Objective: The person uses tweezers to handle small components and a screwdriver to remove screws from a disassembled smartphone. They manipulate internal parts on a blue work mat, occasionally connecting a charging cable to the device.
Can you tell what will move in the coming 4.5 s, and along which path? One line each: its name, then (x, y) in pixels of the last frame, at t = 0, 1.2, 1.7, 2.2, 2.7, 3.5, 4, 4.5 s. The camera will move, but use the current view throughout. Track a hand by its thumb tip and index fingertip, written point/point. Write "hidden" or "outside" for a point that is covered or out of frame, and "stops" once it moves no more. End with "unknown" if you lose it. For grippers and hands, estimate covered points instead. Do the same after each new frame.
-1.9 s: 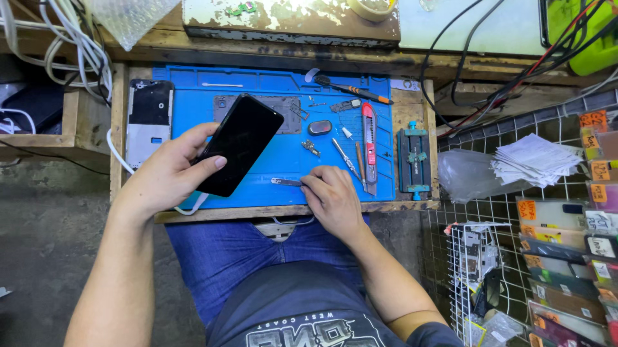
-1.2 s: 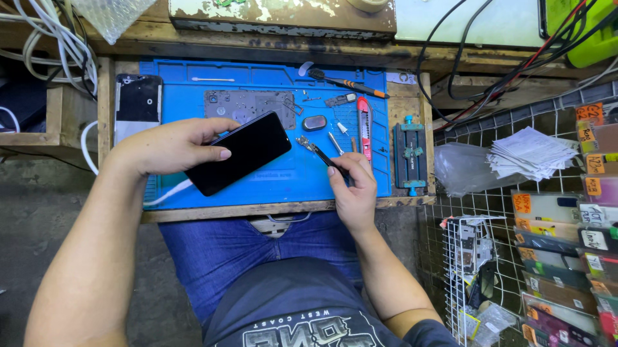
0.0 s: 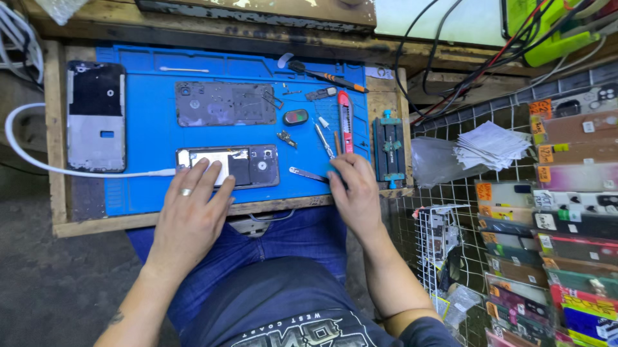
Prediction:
silver precision screwdriver: (324, 142) (287, 91) (302, 93) (297, 100) (181, 125) (182, 135) (183, 134) (187, 131)
left hand: (229, 203)/(229, 178) (228, 182)/(225, 166) (252, 128)/(251, 133) (207, 134)/(204, 129) (163, 168)/(162, 169) (159, 165)/(162, 164) stops
right hand: (331, 174)/(333, 162) (285, 102)/(299, 63) (302, 101)/(324, 64) (296, 106)/(319, 69) (195, 135)/(197, 84) (196, 144)/(198, 95) (195, 143)/(200, 95) (199, 141)/(207, 95)

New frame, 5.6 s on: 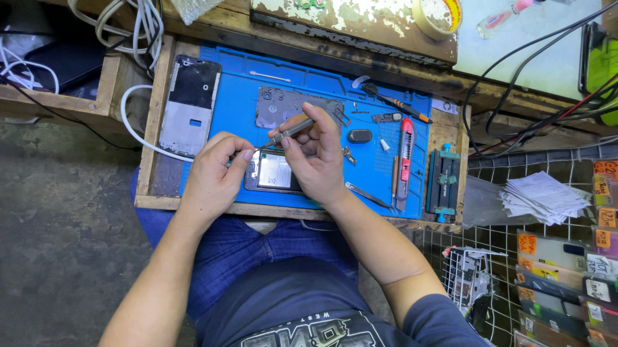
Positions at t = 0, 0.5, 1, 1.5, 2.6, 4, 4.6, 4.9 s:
silver precision screwdriver: (288, 133) (269, 138) (270, 138) (339, 144) hidden hidden (379, 144) (374, 156)
left hand: (249, 151)/(249, 151) (240, 159)/(254, 144) (243, 158)/(256, 142) (303, 163)/(319, 154) (299, 193)/(296, 158) (284, 116)/(282, 124) (306, 150)/(301, 148) (321, 164)/(319, 166)
right hand: (284, 144)/(304, 106) (269, 146)/(271, 119) (269, 145)/(271, 120) (336, 149)/(345, 124) (329, 157)/(337, 149) (323, 152)/(341, 149) (372, 148)/(391, 129) (365, 165)/(395, 138)

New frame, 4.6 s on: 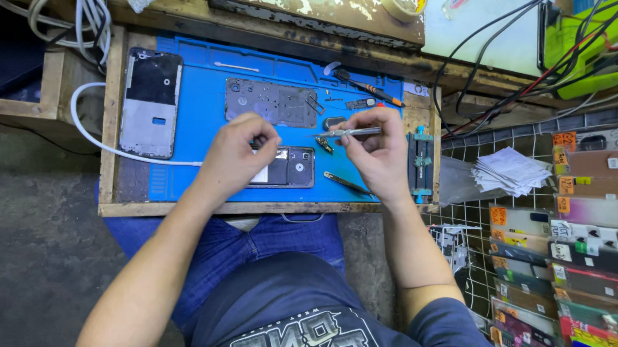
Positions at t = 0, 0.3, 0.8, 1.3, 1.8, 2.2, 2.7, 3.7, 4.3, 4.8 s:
silver precision screwdriver: (350, 133) (346, 145) (349, 149) (348, 148) (353, 146) (354, 144) (340, 148) (326, 144) (319, 150) (320, 152)
left hand: (277, 144)/(271, 143) (294, 158)/(292, 160) (299, 159)/(296, 161) (304, 159)/(299, 163) (314, 153)/(311, 154) (317, 155)/(314, 156) (301, 162)/(316, 150) (281, 186)/(282, 138) (289, 198)/(290, 149) (263, 119)/(259, 120)
right hand: (344, 138)/(360, 117) (338, 155)/(365, 126) (343, 156)/(370, 128) (343, 157)/(364, 127) (347, 154)/(368, 127) (349, 153)/(373, 123) (333, 153)/(346, 132) (321, 149)/(336, 146) (320, 159)/(325, 144) (323, 161)/(325, 146)

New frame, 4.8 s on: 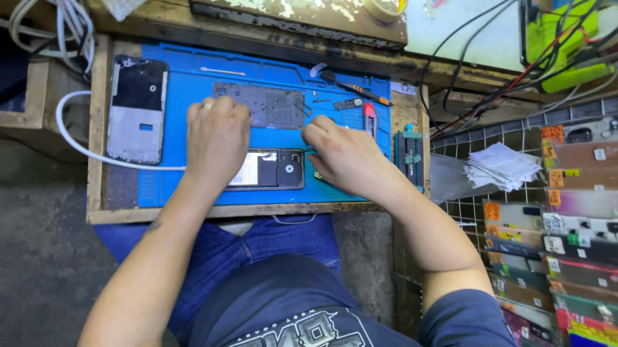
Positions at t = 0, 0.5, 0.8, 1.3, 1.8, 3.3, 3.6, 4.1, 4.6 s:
silver precision screwdriver: (308, 150) (339, 125) (344, 134) (334, 142) (331, 143) (296, 160) hidden hidden hidden
left hand: (251, 119)/(247, 120) (261, 107)/(255, 114) (289, 143)/(280, 144) (283, 154)/(285, 149) (286, 158)/(289, 145) (275, 180)/(285, 154) (270, 175)/(275, 149) (250, 171)/(247, 147) (256, 109)/(255, 113)
right hand: (312, 159)/(313, 144) (347, 135)/(351, 127) (343, 141)/(365, 119) (331, 149)/(353, 124) (328, 152)/(351, 122) (298, 167)/(298, 152) (291, 165)/(313, 164) (291, 159)/(310, 159) (285, 162)/(307, 161)

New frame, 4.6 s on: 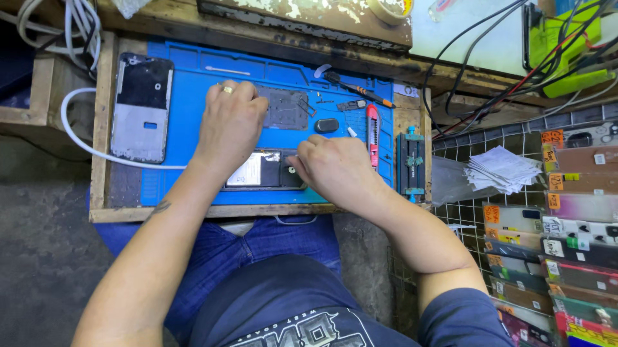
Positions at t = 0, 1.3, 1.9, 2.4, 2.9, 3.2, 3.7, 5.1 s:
silver precision screwdriver: hidden (339, 134) (331, 142) (331, 144) (324, 153) (326, 155) (315, 174) (321, 180)
left hand: (261, 111)/(260, 114) (266, 122)/(263, 120) (283, 157)/(283, 161) (285, 157)/(283, 157) (286, 168)/(284, 169) (286, 172)/(284, 171) (287, 190)/(289, 182) (282, 195)/(284, 182)
right hand: (290, 163)/(311, 162) (334, 138)/(348, 121) (324, 152)/(349, 119) (322, 153)/(348, 119) (320, 162)/(339, 130) (322, 162)/(340, 131) (315, 181)/(327, 156) (319, 186)/(333, 165)

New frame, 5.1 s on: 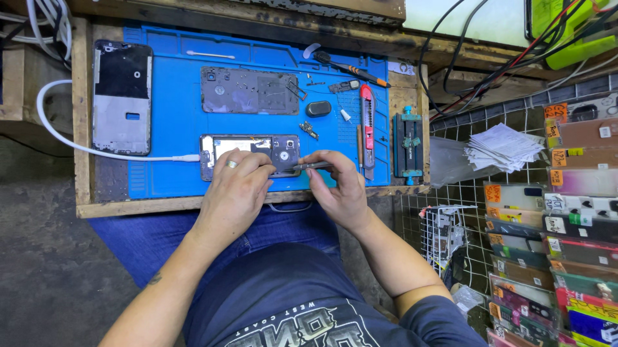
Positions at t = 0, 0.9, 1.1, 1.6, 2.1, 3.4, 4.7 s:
silver precision screwdriver: (310, 167) (309, 166) (314, 165) (318, 165) (312, 168) (289, 169) (288, 171)
left hand: (271, 184)/(272, 171) (278, 179)/(275, 173) (277, 182)/(276, 178) (273, 188)/(280, 170) (271, 190)/(277, 170) (272, 189)/(278, 171) (248, 180)/(237, 159)
right hand: (309, 173)/(321, 151) (308, 173)/(324, 153) (313, 171)/(330, 151) (318, 173)/(337, 152) (313, 176)/(333, 158) (298, 184)/(302, 182) (297, 177)/(295, 167)

